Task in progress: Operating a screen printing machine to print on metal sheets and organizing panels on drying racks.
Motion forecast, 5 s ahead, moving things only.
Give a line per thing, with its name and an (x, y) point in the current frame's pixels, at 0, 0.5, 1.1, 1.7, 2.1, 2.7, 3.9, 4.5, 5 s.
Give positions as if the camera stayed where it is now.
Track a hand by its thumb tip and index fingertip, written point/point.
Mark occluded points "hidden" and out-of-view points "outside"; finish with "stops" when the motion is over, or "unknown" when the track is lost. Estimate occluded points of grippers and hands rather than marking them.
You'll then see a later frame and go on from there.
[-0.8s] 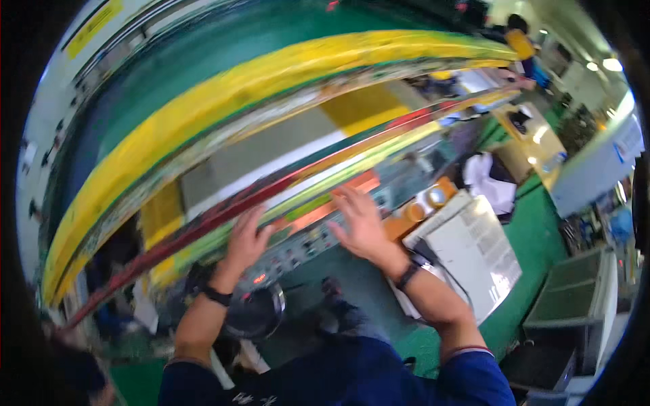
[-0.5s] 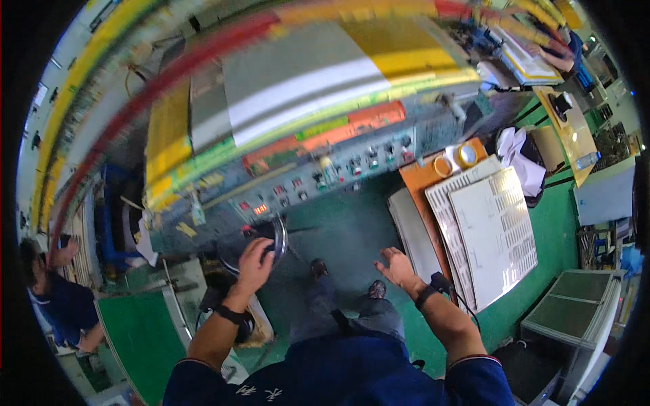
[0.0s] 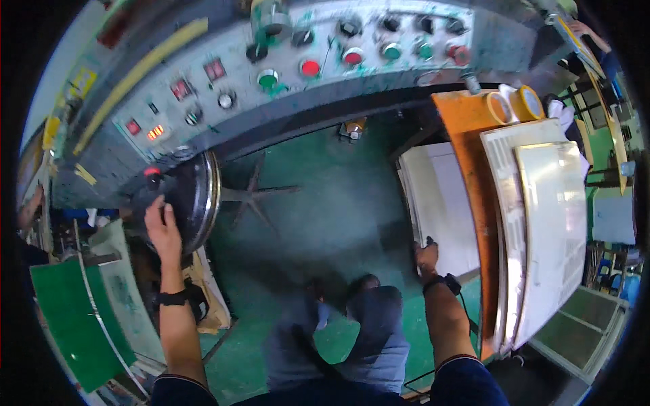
white paper sheet: (443, 208) (450, 213) (456, 205) (465, 209) (425, 196) hidden hidden (153, 13) outside
left hand: (166, 207)/(161, 197) (167, 202)/(159, 190) (180, 199)/(166, 188) (176, 199)/(164, 187) (203, 215)/(196, 203) (130, 381)/(110, 277) (108, 27)/(108, 23) (95, 77)/(96, 58) (78, 217)/(87, 199)
right hand: (415, 244)/(427, 239) (438, 219)/(442, 217) (434, 214)/(441, 209) (448, 209)/(455, 210) (421, 228)/(423, 227) (432, 324)/(495, 275) outside outside outside

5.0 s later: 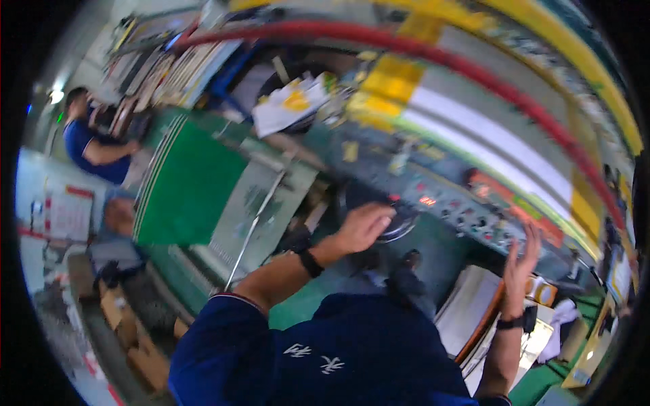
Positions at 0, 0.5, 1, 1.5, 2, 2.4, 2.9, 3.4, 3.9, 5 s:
black bucket of green ink: hidden (293, 209) (293, 209) (293, 209) (293, 209) (294, 214) (296, 220) (307, 259) (346, 358) outside
left hand: (386, 221)/(390, 214) (296, 322)/(295, 317) (288, 334)/(289, 332) (245, 296)/(246, 296) (234, 294)/(240, 295) (238, 290)/(241, 293) (238, 290)/(240, 293) (244, 288)/(244, 290) (344, 342)/(351, 332) (460, 261)/(455, 256)
right hand: (518, 239)/(527, 225) (444, 293)/(445, 286) (408, 323)/(409, 317) (325, 281)/(325, 277) (295, 225)/(295, 221) (286, 214)/(282, 207) (291, 206)/(288, 203) (306, 252)/(307, 257) (375, 390)/(368, 388) unknown

